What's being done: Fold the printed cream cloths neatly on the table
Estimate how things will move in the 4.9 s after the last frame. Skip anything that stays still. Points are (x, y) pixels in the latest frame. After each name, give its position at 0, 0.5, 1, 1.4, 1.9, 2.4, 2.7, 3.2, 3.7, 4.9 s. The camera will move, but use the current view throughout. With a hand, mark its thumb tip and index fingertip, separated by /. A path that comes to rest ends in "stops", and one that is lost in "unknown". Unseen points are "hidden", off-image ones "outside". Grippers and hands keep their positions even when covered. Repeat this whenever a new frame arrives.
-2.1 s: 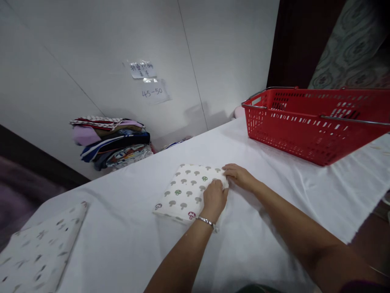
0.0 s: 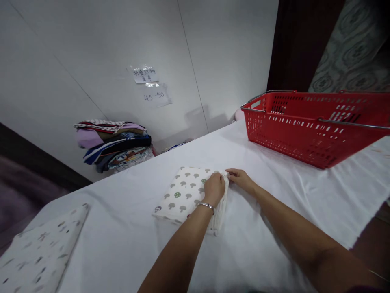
left hand: (221, 178)/(222, 179) (224, 174)/(224, 174) (223, 172)/(223, 177) (223, 171)/(223, 175) (219, 170)/(221, 172) (218, 172)/(219, 172) (218, 172)/(219, 172) (218, 172)/(219, 171) (222, 175)/(221, 172) (225, 178)/(224, 175)

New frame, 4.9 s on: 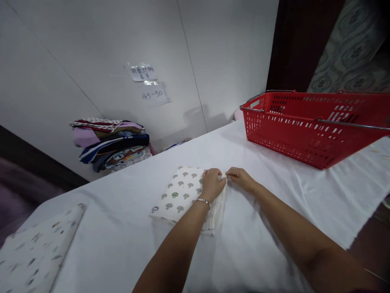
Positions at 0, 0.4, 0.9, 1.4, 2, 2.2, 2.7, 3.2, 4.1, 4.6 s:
left hand: (223, 178)/(222, 176) (225, 179)/(223, 175) (224, 178)/(223, 176) (225, 178)/(223, 176) (222, 176)/(224, 176) (223, 174)/(224, 176) (221, 171)/(224, 175) (219, 174)/(223, 173) (223, 182)/(221, 182) (222, 183)/(224, 186)

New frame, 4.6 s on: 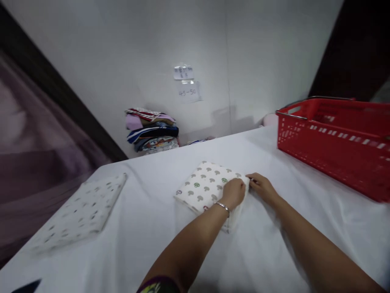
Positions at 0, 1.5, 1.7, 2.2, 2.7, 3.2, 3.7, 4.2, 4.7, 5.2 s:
cream mushroom-print cloth: (211, 189) (211, 212) (210, 214) (216, 206) (218, 206) (212, 203) (211, 203) (210, 204) (209, 207) (194, 212)
left hand: (243, 184)/(244, 188) (188, 239)/(184, 227) (195, 204)/(190, 190) (207, 192)/(200, 180) (192, 183)/(189, 186) (185, 183)/(181, 184) (201, 190)/(196, 179) (200, 188)/(196, 178) (194, 199)/(191, 191) (175, 200)/(170, 189)
right hand: (249, 182)/(244, 178) (258, 240)/(240, 232) (223, 218)/(217, 199) (217, 189)/(225, 176) (234, 187)/(235, 179) (227, 188)/(228, 179) (214, 189)/(217, 177) (225, 211)/(228, 196) (243, 218)/(241, 203) (228, 260)/(221, 243)

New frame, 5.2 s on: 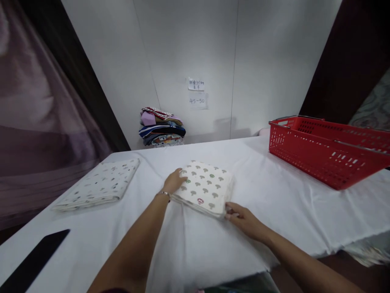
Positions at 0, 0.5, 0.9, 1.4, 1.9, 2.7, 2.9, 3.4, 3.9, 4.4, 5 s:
left hand: (186, 179)/(182, 171) (222, 191)/(220, 191) (222, 188)/(220, 191) (223, 189)/(221, 193) (222, 190)/(221, 193) (221, 190)/(220, 193) (220, 190)/(220, 193) (221, 188)/(220, 191) (220, 189)/(220, 188) (220, 188)/(221, 187) (225, 190)/(223, 189)
right hand: (229, 215)/(223, 207) (231, 178)/(226, 177) (229, 178)/(223, 178) (230, 178)/(225, 179) (231, 180)/(226, 180) (231, 181)/(225, 180) (230, 184)/(224, 181) (229, 183)/(224, 182) stops

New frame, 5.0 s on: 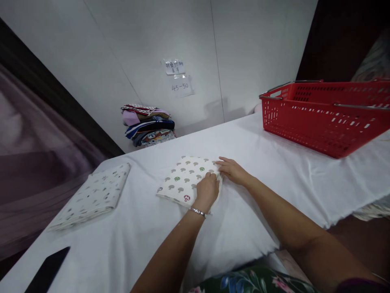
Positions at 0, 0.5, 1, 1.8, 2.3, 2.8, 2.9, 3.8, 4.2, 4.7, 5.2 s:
cream mushroom-print cloth: (191, 181) (191, 182) (191, 181) (192, 181) (193, 183) (193, 183) (192, 183) (202, 181) (204, 180) (201, 180) (199, 181)
left hand: (217, 181)/(215, 180) (219, 183)/(216, 179) (219, 177)/(215, 179) (220, 183)/(219, 183) (221, 198)/(220, 197) (222, 214)/(224, 207) (204, 203)/(208, 196) (173, 188)/(170, 186) (192, 170)/(187, 162) (190, 170)/(186, 163) (183, 174)/(174, 171)
right hand: (221, 171)/(218, 174) (222, 174)/(219, 175) (222, 173)/(219, 175) (224, 174)/(219, 173) (220, 177)/(217, 174) (208, 190)/(205, 180) (209, 189)/(206, 180) (211, 159)/(209, 151) (202, 170)/(203, 160) (204, 179)/(206, 170) (224, 192)/(215, 183)

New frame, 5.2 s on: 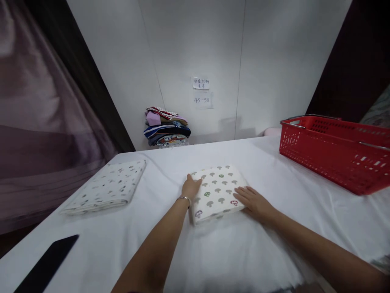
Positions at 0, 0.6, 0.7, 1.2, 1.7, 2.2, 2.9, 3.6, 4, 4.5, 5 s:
cream mushroom-print cloth: (217, 190) (225, 195) (226, 194) (229, 204) (229, 203) (230, 206) (227, 186) stops
left hand: (201, 180)/(191, 176) (201, 180)/(199, 179) (200, 181)/(198, 184) (201, 187)/(199, 191) (201, 187)/(200, 194) (203, 187)/(200, 194) (203, 180)/(201, 188) (215, 180)/(212, 172) (216, 179)/(212, 173) (219, 175)/(213, 168) (219, 175)/(213, 168)
right hand: (243, 206)/(234, 195) (232, 204)/(229, 191) (234, 204)/(230, 192) (227, 186)/(228, 176) (233, 178)/(236, 171) (232, 180)/(238, 177) (226, 163)/(228, 159) (222, 188)/(223, 177) (230, 181)/(232, 174) (231, 172)/(235, 165) (241, 179)/(244, 171)

